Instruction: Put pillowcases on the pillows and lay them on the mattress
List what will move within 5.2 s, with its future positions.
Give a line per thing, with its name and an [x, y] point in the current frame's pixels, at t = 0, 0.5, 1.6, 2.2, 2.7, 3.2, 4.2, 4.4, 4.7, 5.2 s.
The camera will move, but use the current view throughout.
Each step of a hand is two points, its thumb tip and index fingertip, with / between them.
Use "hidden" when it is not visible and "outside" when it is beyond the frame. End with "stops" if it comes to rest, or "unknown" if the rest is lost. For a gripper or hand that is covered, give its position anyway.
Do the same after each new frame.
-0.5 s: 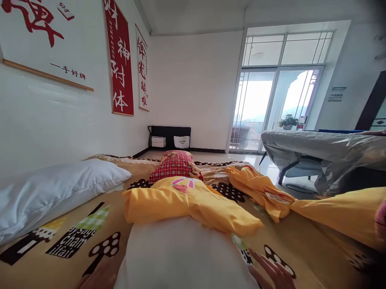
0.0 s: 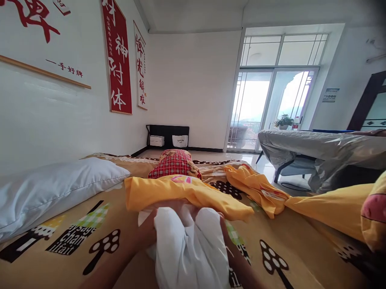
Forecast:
yellow patterned pillowcase: [184, 193] [184, 193] [185, 192] [186, 186] [185, 186] [186, 190] [176, 203] [179, 191] [182, 191] [178, 189]
white pillow: [188, 245] [183, 241] [172, 238] [176, 230] [175, 222] [174, 229] [172, 229] [172, 229] [172, 229] [173, 220]
left hand: [169, 225]/[175, 219] [175, 218]/[180, 208] [177, 213]/[178, 208] [162, 192]/[165, 186] [149, 182]/[150, 179] [170, 187]/[167, 183] [149, 217]/[157, 217] [154, 198]/[159, 198] [161, 214]/[164, 212] [159, 201]/[162, 196]

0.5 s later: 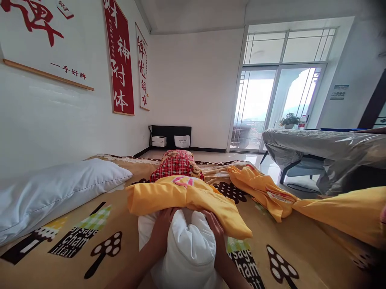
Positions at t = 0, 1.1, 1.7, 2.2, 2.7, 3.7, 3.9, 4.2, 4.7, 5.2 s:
yellow patterned pillowcase: [186, 197] [187, 195] [188, 189] [187, 189] [189, 193] [178, 207] [181, 195] [184, 195] [180, 192] [184, 184]
white pillow: [186, 245] [174, 242] [179, 233] [178, 226] [177, 232] [175, 232] [174, 233] [174, 233] [176, 224] [183, 217]
left hand: [177, 222]/[182, 212] [179, 217]/[180, 212] [164, 194]/[167, 189] [151, 184]/[152, 181] [172, 189]/[169, 185] [150, 221]/[159, 220] [155, 201]/[161, 200] [163, 218]/[166, 215] [161, 204]/[164, 199] [168, 195]/[168, 196]
right hand: [202, 222]/[197, 214] [184, 252]/[176, 211] [192, 214]/[183, 202] [198, 205]/[189, 199] [189, 229]/[177, 222] unknown

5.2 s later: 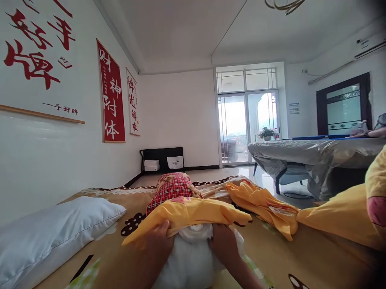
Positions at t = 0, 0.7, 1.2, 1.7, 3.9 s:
yellow patterned pillowcase: [188, 214] [181, 200] [167, 200] [173, 200] [215, 204]
white pillow: [190, 257] [204, 219] [161, 238] [150, 237] [189, 249]
left hand: [171, 231]/[171, 232] [197, 196]/[196, 190] [135, 222]/[139, 219] [128, 218]/[131, 212] [145, 236]/[144, 252]
right hand: [214, 234]/[207, 225] [189, 186]/[183, 192] [165, 246]/[157, 234] [165, 245]/[164, 225] [162, 209]/[162, 202]

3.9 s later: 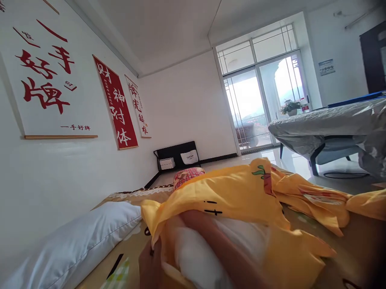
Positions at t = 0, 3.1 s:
yellow patterned pillowcase: [232, 201] [206, 249]
white pillow: [208, 253] [191, 227]
left hand: [161, 240]/[163, 255] [165, 233]/[158, 241]
right hand: [175, 211]/[175, 204] [194, 209]/[191, 221]

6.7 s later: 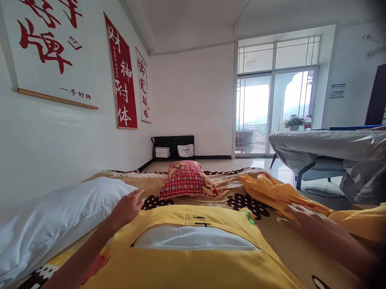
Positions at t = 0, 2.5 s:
yellow patterned pillowcase: [193, 258] [204, 241]
white pillow: [193, 238] [182, 254]
left hand: [142, 198]/[145, 192] outside/[255, 273]

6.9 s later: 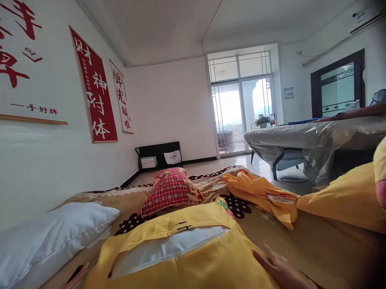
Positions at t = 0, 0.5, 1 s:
yellow patterned pillowcase: [184, 258] [166, 256] [165, 275]
white pillow: [169, 249] [152, 218] [141, 245]

